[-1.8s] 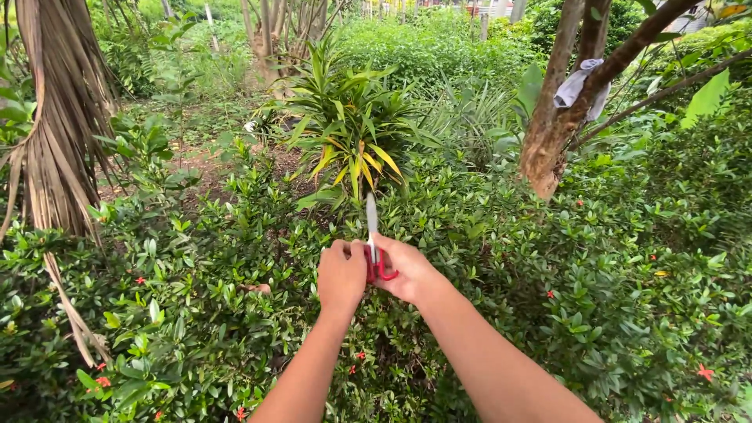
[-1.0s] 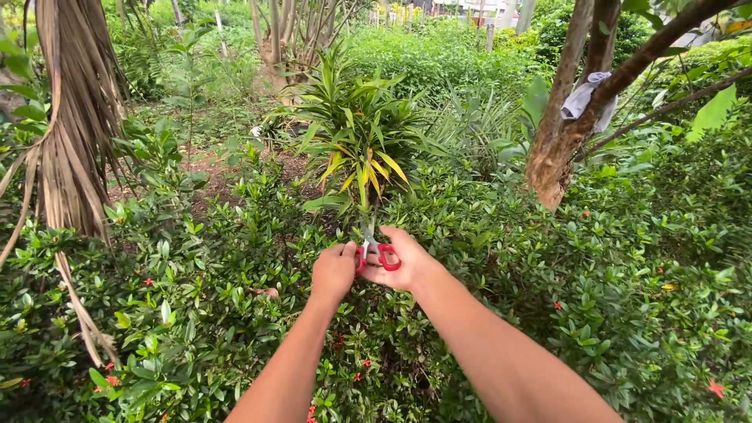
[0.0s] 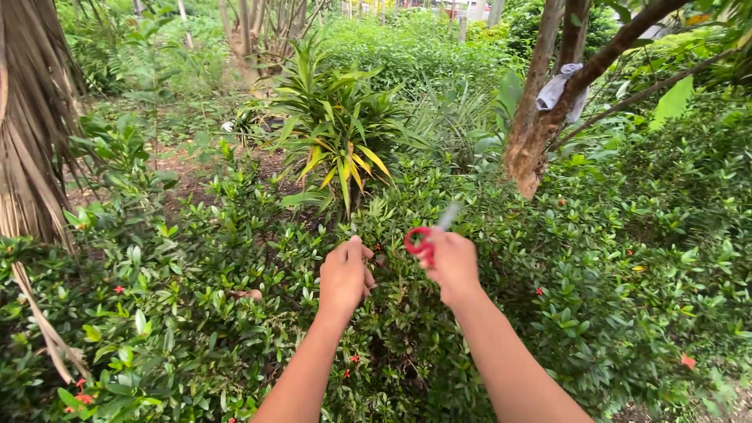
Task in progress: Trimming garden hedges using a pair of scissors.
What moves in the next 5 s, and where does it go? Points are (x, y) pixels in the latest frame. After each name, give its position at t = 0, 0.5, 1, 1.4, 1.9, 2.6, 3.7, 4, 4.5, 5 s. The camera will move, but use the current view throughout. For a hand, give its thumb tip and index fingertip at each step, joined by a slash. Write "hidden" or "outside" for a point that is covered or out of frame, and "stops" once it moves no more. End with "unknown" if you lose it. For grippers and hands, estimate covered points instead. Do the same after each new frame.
red-handled scissors: (432, 235) (342, 337) (467, 236) (382, 265) (454, 233) (490, 220) (516, 220) (519, 226) (518, 231) (547, 194)
left hand: (356, 238)/(371, 257) (356, 201)/(371, 213) (339, 225)/(356, 238) (347, 220)/(348, 225) (441, 229)/(449, 249) (467, 221)/(468, 227) (483, 205)/(500, 227) (489, 204)/(517, 231) (480, 208)/(512, 232) (536, 189)/(527, 209)
right hand: (429, 234)/(419, 241) (350, 313)/(353, 323) (474, 236)/(459, 235) (387, 262)/(377, 277) (487, 236)/(476, 247) (520, 222)/(513, 231) (532, 211)/(515, 214) (535, 212)/(509, 225) (522, 215)/(511, 229) (551, 180)/(543, 206)

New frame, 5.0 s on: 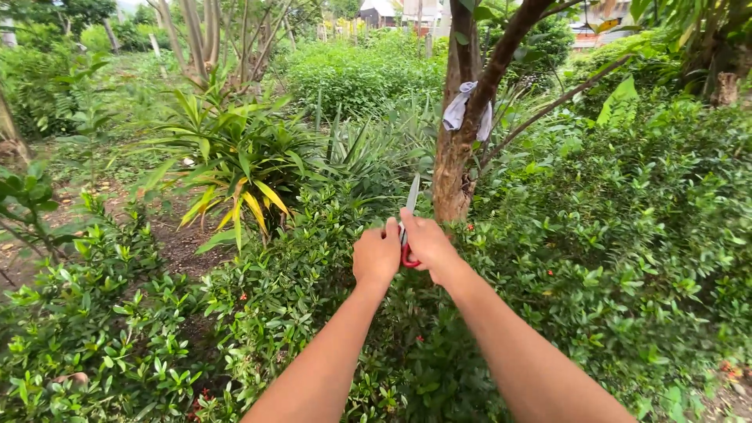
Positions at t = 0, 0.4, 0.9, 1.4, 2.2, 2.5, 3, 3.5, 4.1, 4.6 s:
red-handled scissors: (407, 223) (419, 266) (452, 370) (443, 376) (450, 365) (429, 353) (381, 414) outside outside outside
left hand: (392, 219)/(392, 240) (391, 261)/(383, 292) (427, 366)/(428, 395) (403, 349)/(429, 365) (419, 358)/(419, 360) (413, 354)/(404, 380) (360, 412)/outside outside outside outside
right hand: (407, 209)/(402, 237) (450, 233)/(451, 276) (470, 356)/(446, 390) (454, 342)/(412, 362) (454, 347)/(427, 362) (440, 334)/(427, 377) (390, 409)/outside outside outside outside

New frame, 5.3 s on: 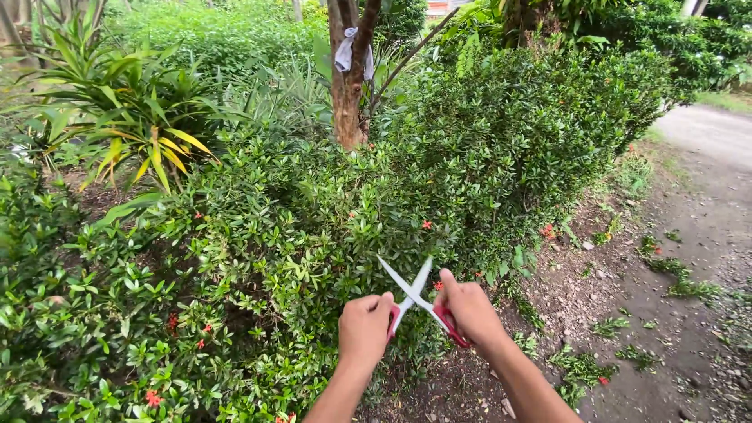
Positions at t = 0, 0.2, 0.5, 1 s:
red-handled scissors: (412, 298) (410, 269) (408, 258) (412, 273)
left hand: (388, 295)/(395, 317) (388, 261)/(394, 278) (386, 243)/(389, 256) (383, 251)/(394, 269)
right hand: (446, 274)/(440, 315) (431, 258)/(415, 284) (426, 247)/(406, 260) (423, 254)/(403, 262)

